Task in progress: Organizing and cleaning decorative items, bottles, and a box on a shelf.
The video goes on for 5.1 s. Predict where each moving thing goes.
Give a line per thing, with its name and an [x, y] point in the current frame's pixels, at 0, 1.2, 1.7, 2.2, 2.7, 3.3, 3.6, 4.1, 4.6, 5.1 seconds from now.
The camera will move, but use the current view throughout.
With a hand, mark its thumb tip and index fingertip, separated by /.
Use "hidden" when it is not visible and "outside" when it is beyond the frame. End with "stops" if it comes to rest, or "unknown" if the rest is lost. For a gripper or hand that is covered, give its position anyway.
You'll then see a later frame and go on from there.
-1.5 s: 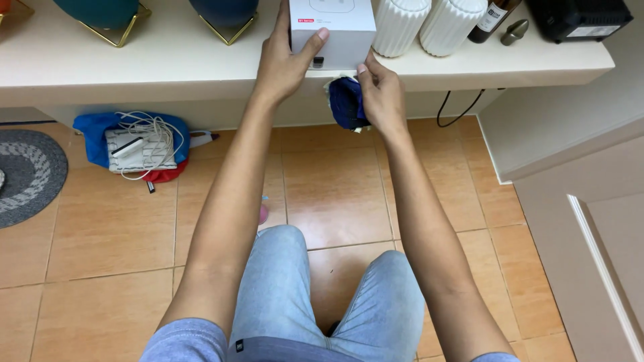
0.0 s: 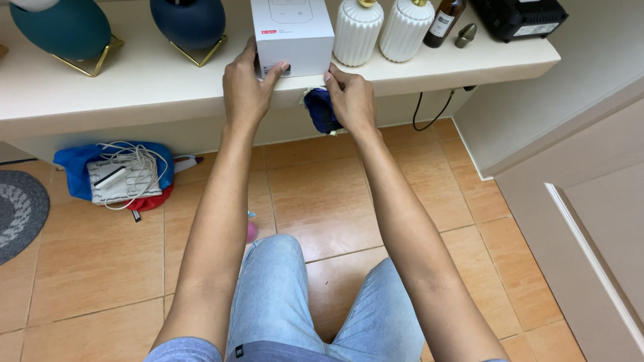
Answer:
white ribbed ceramic jar: [357, 34] [399, 2] [399, 120] [390, 193] [398, 215] [387, 218] [374, 208] [386, 138] [368, 32] [360, 24]
white lid with gold ornament: [361, 5] hidden [382, 77] [378, 158] [351, 173] [352, 175] [350, 166] [300, 144] [304, 192] [324, 186]
blue and black cleaning cloth: [321, 110] [400, 151] [406, 204] [383, 252] [394, 273] [376, 276] [369, 262] [383, 202] [358, 91] [384, 106]
left hand: [287, 67]/[266, 47] [409, 9]/outside [419, 110]/[383, 57] [375, 142]/[387, 148] [344, 154]/[359, 160] [356, 170]/[362, 168] [348, 158]/[362, 160] [296, 137]/[312, 133] [285, 175]/[310, 181] [311, 171]/[322, 168]
right hand: [329, 73]/[331, 67] [425, 124]/[438, 104] [441, 159]/[428, 126] [400, 216]/[407, 186] [417, 237]/[399, 217] [394, 246]/[401, 210] [371, 234]/[398, 198] [373, 172]/[398, 125] [346, 57]/[393, 26] [411, 69]/[423, 65]

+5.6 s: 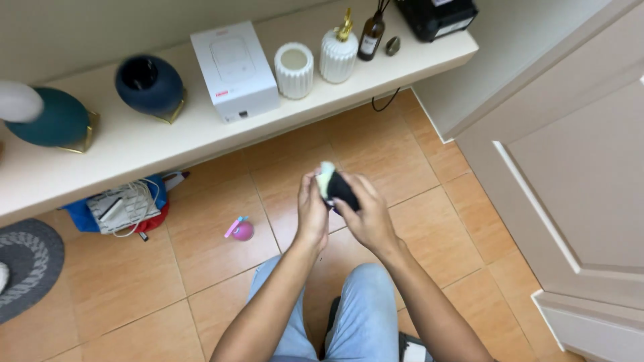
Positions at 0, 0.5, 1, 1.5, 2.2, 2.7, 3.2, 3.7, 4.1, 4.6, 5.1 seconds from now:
blue and black cleaning cloth: [338, 189] [527, 308] hidden hidden outside outside outside outside hidden outside outside
left hand: [313, 170]/[324, 172] [451, 202]/[466, 204] outside unknown
right hand: [337, 201]/[340, 174] [502, 340]/[592, 220] unknown

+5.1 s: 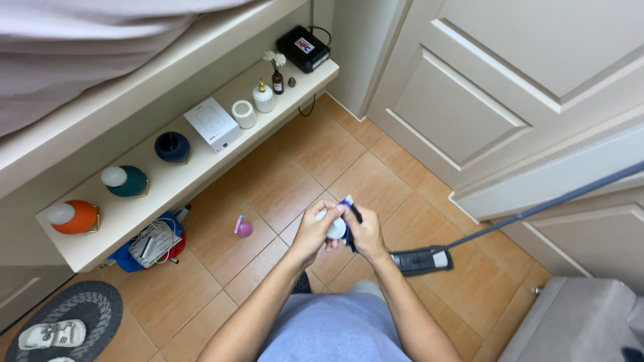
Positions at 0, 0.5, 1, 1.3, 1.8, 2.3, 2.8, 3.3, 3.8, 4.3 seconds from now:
white lid with gold ornament: [334, 226] [356, 223] [411, 235] [427, 254] [408, 248] [341, 232] [330, 228] [392, 238] [441, 256] [421, 263]
blue and black cleaning cloth: [350, 219] [371, 220] [431, 237] [441, 248] [430, 238] [366, 231] [350, 225] [412, 252] [459, 276] [436, 284]
left hand: [343, 209]/[341, 216] [361, 204]/[359, 210] [432, 228]/[416, 225] [427, 236]/[420, 238] [400, 232]/[402, 229] [337, 219]/[338, 213] [322, 209]/[326, 217] [392, 236]/[396, 226] [447, 264]/[437, 250] [439, 265]/[424, 244]
right hand: [340, 212]/[335, 223] [368, 208]/[361, 210] [442, 215]/[417, 217] [443, 233]/[427, 233] [432, 211]/[420, 220] [365, 208]/[356, 213] [365, 209]/[363, 197] [397, 253]/[409, 238] [457, 271]/[444, 243] [428, 244]/[406, 256]

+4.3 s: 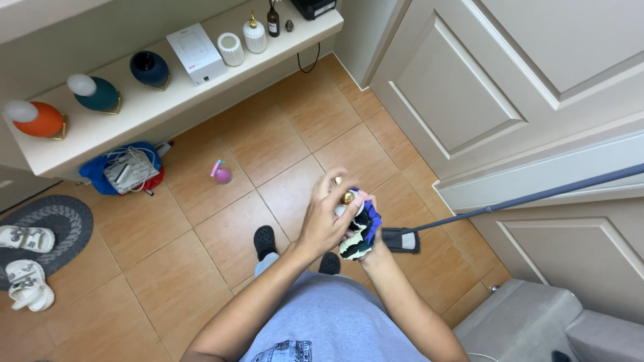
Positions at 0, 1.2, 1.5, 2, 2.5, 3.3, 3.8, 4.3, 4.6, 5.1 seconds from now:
white cardboard box: [196, 53] [196, 53] [196, 53] [196, 53] [196, 53] [196, 53] [196, 53] [199, 69] stops
white lid with gold ornament: [347, 203] [241, 85] [226, 37] [231, 44] stops
blue and black cleaning cloth: [361, 230] [296, 176] [314, 188] [300, 173] [295, 171] [296, 175] [297, 176] [296, 176] [296, 175] [296, 171]
left hand: [356, 200]/[347, 177] [243, 82]/[242, 77] [231, 35]/[227, 30] [234, 44]/[230, 38] [239, 51]/[233, 45] [241, 65]/[229, 37] [227, 89]/[208, 48] [219, 89]/[206, 52] [247, 63]/[233, 43] [264, 32]/[259, 24]
right hand: [364, 191]/[340, 198] [299, 154]/[291, 161] [313, 169]/[309, 175] [298, 159]/[293, 164] [295, 157]/[290, 161] [295, 160]/[291, 164] [295, 162]/[292, 166] [294, 163]/[291, 167] [295, 161]/[292, 165] [294, 157]/[292, 161]

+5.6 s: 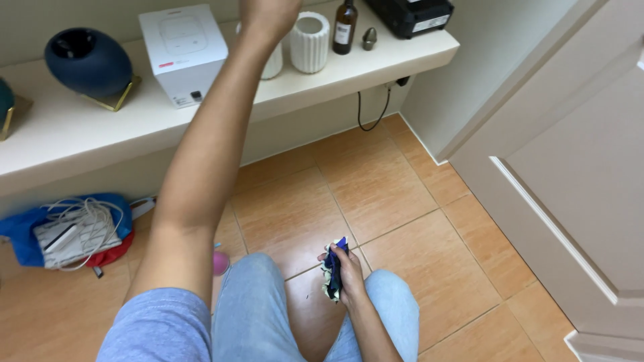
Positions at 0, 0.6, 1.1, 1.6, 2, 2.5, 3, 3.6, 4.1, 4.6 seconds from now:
white ribbed ceramic jar: [309, 43] [309, 43] [304, 68] [357, 135] [567, 337] hidden hidden hidden hidden hidden
white lid with gold ornament: [244, 25] [158, 46] [153, 43] outside stops
blue and black cleaning cloth: [334, 269] [304, 110] [313, 102] [427, 226] hidden hidden hidden hidden hidden hidden
right hand: [333, 245]/[328, 249] [288, 100]/[301, 55] [299, 81]/[308, 74] [403, 150]/[425, 124] unknown

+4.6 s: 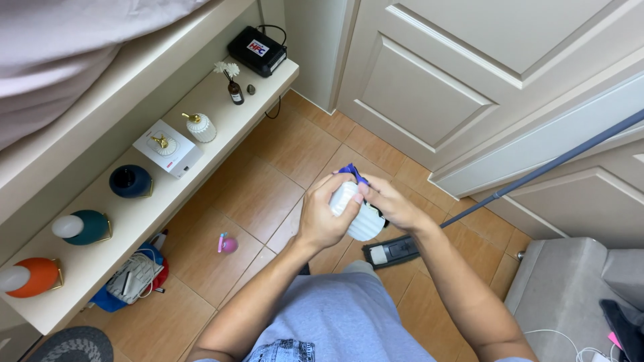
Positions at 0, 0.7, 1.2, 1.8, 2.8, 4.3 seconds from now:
white ribbed ceramic jar: [357, 211] [398, 204] [394, 223] [369, 214] [337, 187] [393, 236]
blue and black cleaning cloth: [354, 177] [412, 235] [423, 247] [389, 242] [346, 212] [412, 258]
left hand: [359, 194]/[351, 178] [388, 193]/[384, 181] [387, 218]/[387, 201] [367, 215]/[361, 190] [330, 183]/[343, 166] [372, 228]/[385, 204]
right hand: [359, 185]/[341, 179] [403, 260]/[396, 225] [443, 270]/[413, 229] [399, 275]/[381, 228] [339, 248]/[340, 213] [416, 298]/[406, 264]

